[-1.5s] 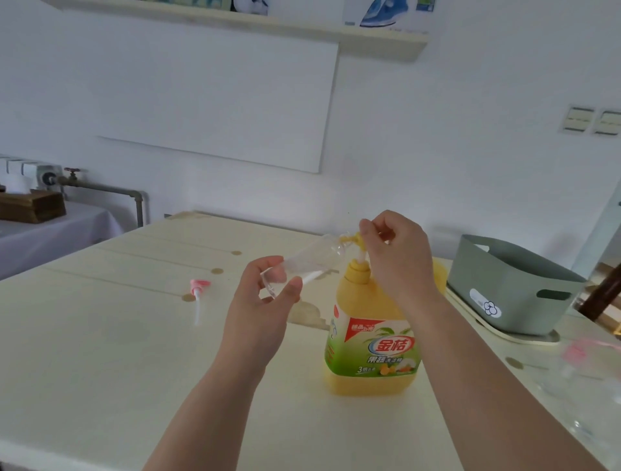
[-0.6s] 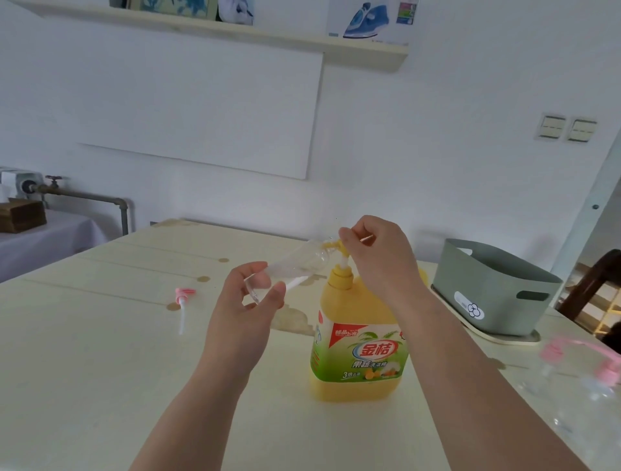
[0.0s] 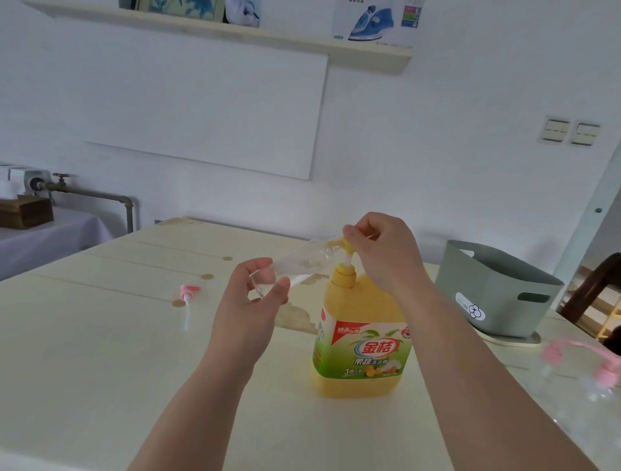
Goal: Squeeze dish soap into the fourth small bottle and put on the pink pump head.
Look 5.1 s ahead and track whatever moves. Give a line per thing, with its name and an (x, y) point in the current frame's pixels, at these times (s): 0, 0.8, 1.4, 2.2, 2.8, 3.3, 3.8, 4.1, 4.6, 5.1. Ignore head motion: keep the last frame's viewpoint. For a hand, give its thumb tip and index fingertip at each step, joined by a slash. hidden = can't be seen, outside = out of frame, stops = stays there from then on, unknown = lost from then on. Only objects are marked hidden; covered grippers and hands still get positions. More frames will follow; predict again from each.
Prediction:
left hand: (286, 276)/(279, 258) (284, 280)/(278, 264) (282, 278)/(276, 261) (284, 283)/(278, 269) (284, 280)/(278, 265) (282, 275)/(277, 261) (280, 284)/(274, 271) (279, 284)/(276, 275) (274, 282)/(275, 274) (272, 279)/(274, 272)

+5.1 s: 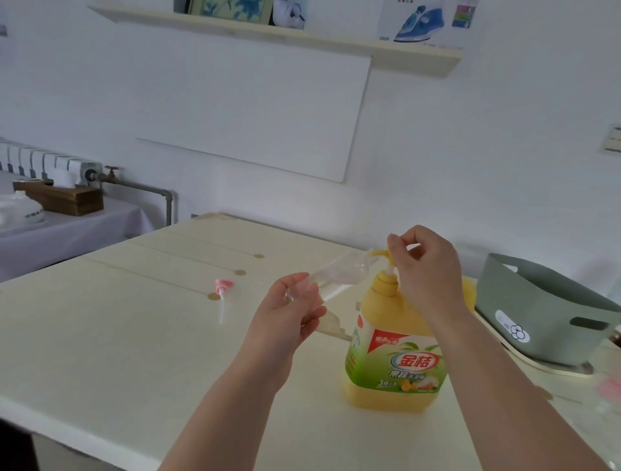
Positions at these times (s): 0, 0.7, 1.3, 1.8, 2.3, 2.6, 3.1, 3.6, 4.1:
left hand: (314, 282)/(315, 275) (322, 287)/(326, 286) (320, 286)/(322, 287) (322, 286)/(324, 285) (319, 270)/(321, 271) (318, 274)/(320, 275) (320, 272)/(319, 276) (322, 273)/(321, 278) (321, 277)/(318, 281)

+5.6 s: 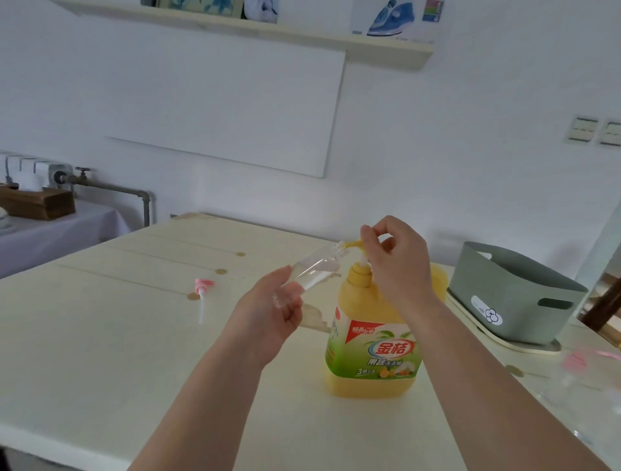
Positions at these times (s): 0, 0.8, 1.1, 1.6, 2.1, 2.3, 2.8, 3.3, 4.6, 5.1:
left hand: (295, 269)/(300, 275) (298, 269)/(300, 274) (294, 268)/(295, 269) (300, 273)/(302, 278) (299, 273)/(300, 279) (296, 272)/(298, 277) (300, 274)/(303, 280) (300, 279)/(302, 283) (300, 280)/(305, 283) (304, 276)/(309, 280)

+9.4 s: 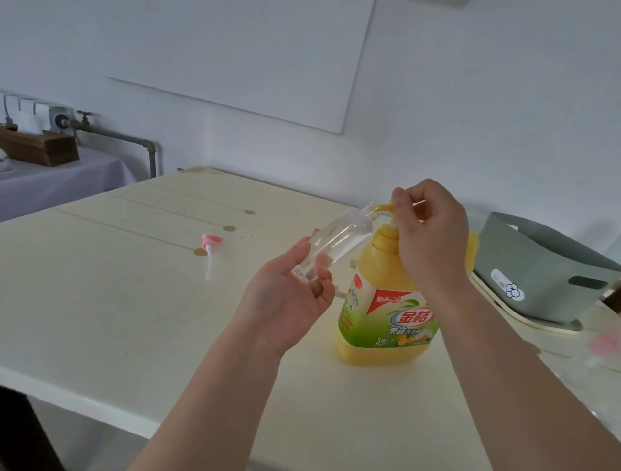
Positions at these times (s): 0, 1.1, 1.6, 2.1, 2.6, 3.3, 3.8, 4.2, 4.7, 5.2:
small clear plastic bottle: (333, 242) (338, 254) (318, 251) (231, 257) (180, 286) (166, 272) (165, 256) stops
pink pump head with tube: (210, 246) (210, 246) (210, 246) (210, 246) (210, 246) (210, 246) (203, 247) (211, 212) (190, 153) (161, 193)
left hand: (320, 247)/(328, 237) (323, 265)/(341, 260) (301, 262)/(316, 264) (218, 266)/(225, 261) (188, 307)/(176, 267) (183, 275)/(163, 260) (180, 260)/(163, 243) stops
right hand: (400, 187)/(401, 210) (403, 180)/(404, 203) (377, 175)/(373, 184) (246, 198)/(245, 201) (175, 244)/(177, 249) (220, 248)/(197, 243) (200, 251)/(195, 252) (203, 200)/(216, 201) (186, 152)/(180, 136) (159, 194)/(152, 187)

